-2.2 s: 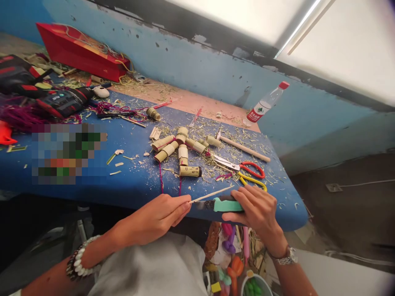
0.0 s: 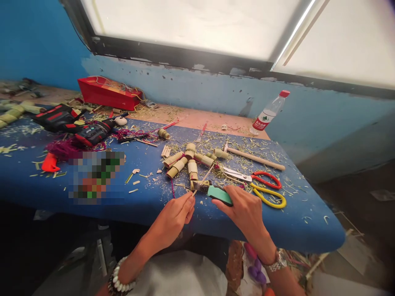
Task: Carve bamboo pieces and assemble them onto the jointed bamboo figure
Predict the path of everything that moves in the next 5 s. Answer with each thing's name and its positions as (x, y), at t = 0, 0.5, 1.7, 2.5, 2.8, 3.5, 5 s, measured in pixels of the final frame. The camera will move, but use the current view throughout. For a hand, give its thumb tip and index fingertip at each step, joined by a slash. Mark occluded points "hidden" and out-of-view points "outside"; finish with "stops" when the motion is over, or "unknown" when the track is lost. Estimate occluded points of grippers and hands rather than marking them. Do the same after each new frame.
green-handled utility knife: (218, 195) (218, 199) (219, 202) (227, 202) (257, 193) (225, 202) (251, 176)
thin bamboo stick: (203, 180) (204, 179) (206, 178) (215, 182) (202, 183) (211, 188) (184, 182)
left hand: (196, 196)/(190, 215) (198, 200)/(195, 214) (197, 195)/(193, 211) (204, 199)/(207, 205) (197, 197)/(198, 200) (205, 203)/(208, 203) (188, 190)/(189, 190)
right hand: (212, 200)/(222, 196) (212, 207)/(219, 199) (214, 207)/(219, 201) (235, 199)/(244, 199) (254, 196)/(257, 195) (218, 207)/(230, 203) (244, 173)/(245, 173)

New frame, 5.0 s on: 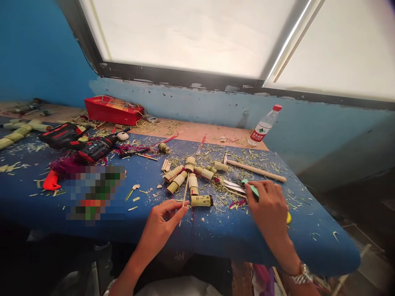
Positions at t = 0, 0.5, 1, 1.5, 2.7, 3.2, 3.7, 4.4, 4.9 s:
green-handled utility knife: (252, 189) (262, 198) stops
thin bamboo stick: (185, 198) (201, 187) (210, 185) (188, 200) (194, 170) (191, 169) hidden hidden (189, 177)
left hand: (188, 207)/(190, 206) (193, 207)/(193, 214) (178, 180)/(181, 178) (188, 170)/(194, 162) (189, 162)/(191, 157) (188, 162)/(191, 157) (188, 165)/(190, 158) (194, 159)/(185, 158) (194, 162)/(189, 158)
right hand: (244, 186)/(246, 187) (201, 185)/(196, 193) (213, 180)/(208, 182) (192, 211)/(183, 203) (197, 175)/(190, 169) (197, 177)/(187, 170) (185, 186)/(186, 170) (189, 187)/(189, 180) (188, 186)/(193, 182)

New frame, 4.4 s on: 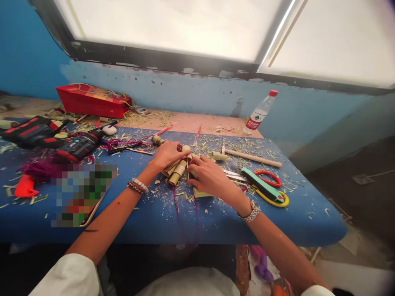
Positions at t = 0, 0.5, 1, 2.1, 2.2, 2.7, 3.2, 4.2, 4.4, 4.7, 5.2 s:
jointed bamboo figure: (185, 163) (186, 161) (186, 161) (193, 160) (193, 162) (194, 162) (194, 167) stops
bamboo tube with carved face: (201, 193) (201, 193) (201, 193) (201, 193) (201, 193) (201, 193) (203, 201) (208, 218) (227, 208) (232, 161) (208, 143)
left hand: (191, 151)/(182, 151) (192, 154)/(186, 151) (194, 153)/(186, 147) (195, 153)/(191, 142) (195, 152)/(193, 143) (196, 154)/(194, 151) (197, 156)/(194, 153) (200, 157)/(195, 154) stops

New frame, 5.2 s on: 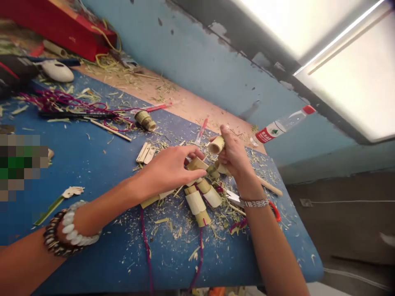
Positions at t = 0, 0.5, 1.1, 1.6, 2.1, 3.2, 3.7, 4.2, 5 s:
thin bamboo stick: hidden hidden (187, 186) (181, 189) (181, 192) (184, 195) hidden hidden hidden
jointed bamboo figure: (193, 183) (196, 186) (194, 185) (191, 182) (192, 180) (189, 174) (186, 173) (190, 169) (187, 172)
bamboo tube with carved face: (217, 146) (220, 145) (217, 144) (208, 147) (209, 150) (199, 141) (194, 135) (197, 135) (194, 137)
left hand: (205, 171)/(203, 161) (202, 169)/(203, 161) (201, 169)/(202, 160) (203, 172)/(194, 154) (206, 175)/(205, 153) (212, 151)/(200, 146) (205, 145)/(195, 140) (209, 150)/(196, 142) (204, 147)/(194, 144)
right hand: (220, 124)/(215, 142) (219, 127)/(212, 144) (218, 127)/(211, 143) (216, 133)/(207, 140) (210, 158)/(212, 142) (182, 200)/(185, 207) (189, 197)/(184, 199) (193, 195)/(189, 190) (194, 192)/(191, 194)

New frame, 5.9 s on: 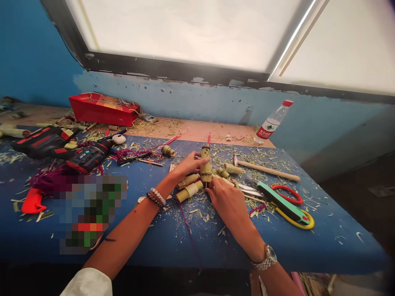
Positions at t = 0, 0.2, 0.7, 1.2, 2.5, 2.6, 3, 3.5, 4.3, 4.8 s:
jointed bamboo figure: (203, 178) (204, 177) (207, 181) (209, 180) (211, 185) (210, 184) (209, 189) stops
bamboo tube with carved face: (206, 155) (206, 153) (212, 156) (209, 157) (221, 164) (221, 165) (218, 168) (218, 166) (221, 168) (219, 170)
left hand: (213, 159)/(205, 158) (212, 158)/(205, 158) (217, 175)/(209, 162) (217, 174)/(204, 175) (215, 179)/(210, 178) (215, 180)/(210, 178) (214, 179)/(209, 178) (215, 178)/(209, 178) (220, 178)/(211, 176) (221, 179)/(212, 179)
right hand: (209, 190)/(211, 190) (207, 187)/(212, 186) (212, 147)/(208, 148) (212, 147)/(206, 148) (221, 168)/(218, 168) (221, 167)/(218, 168) (216, 167)/(218, 170) (217, 171)/(215, 170) (208, 141)/(197, 159) (205, 148)/(200, 163)

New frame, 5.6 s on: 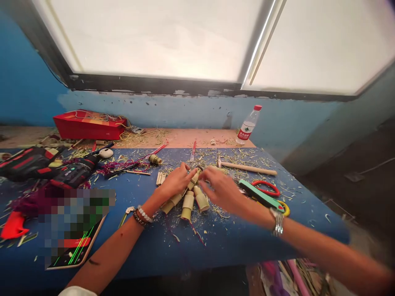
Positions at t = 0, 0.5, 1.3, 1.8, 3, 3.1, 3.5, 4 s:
jointed bamboo figure: (189, 189) (190, 189) (187, 191) (185, 190) (185, 187) (186, 186) (186, 181) (189, 179)
bamboo tube with carved face: (196, 173) (199, 172) (190, 174) (185, 173) (189, 163) (190, 163) (189, 158) (195, 157)
left hand: (198, 170)/(191, 172) (180, 200)/(183, 190) (180, 204)/(182, 192) (184, 174)/(180, 175) (181, 202)/(174, 200) (178, 204)/(173, 204) (177, 207)/(172, 196) (186, 186)/(182, 181)
right hand: (199, 180)/(199, 178) (210, 215)/(199, 199) (205, 206)/(202, 200) (192, 190)/(194, 184) (188, 161)/(189, 162) (188, 160)/(190, 161) (187, 154)/(189, 156) (192, 153)/(193, 159)

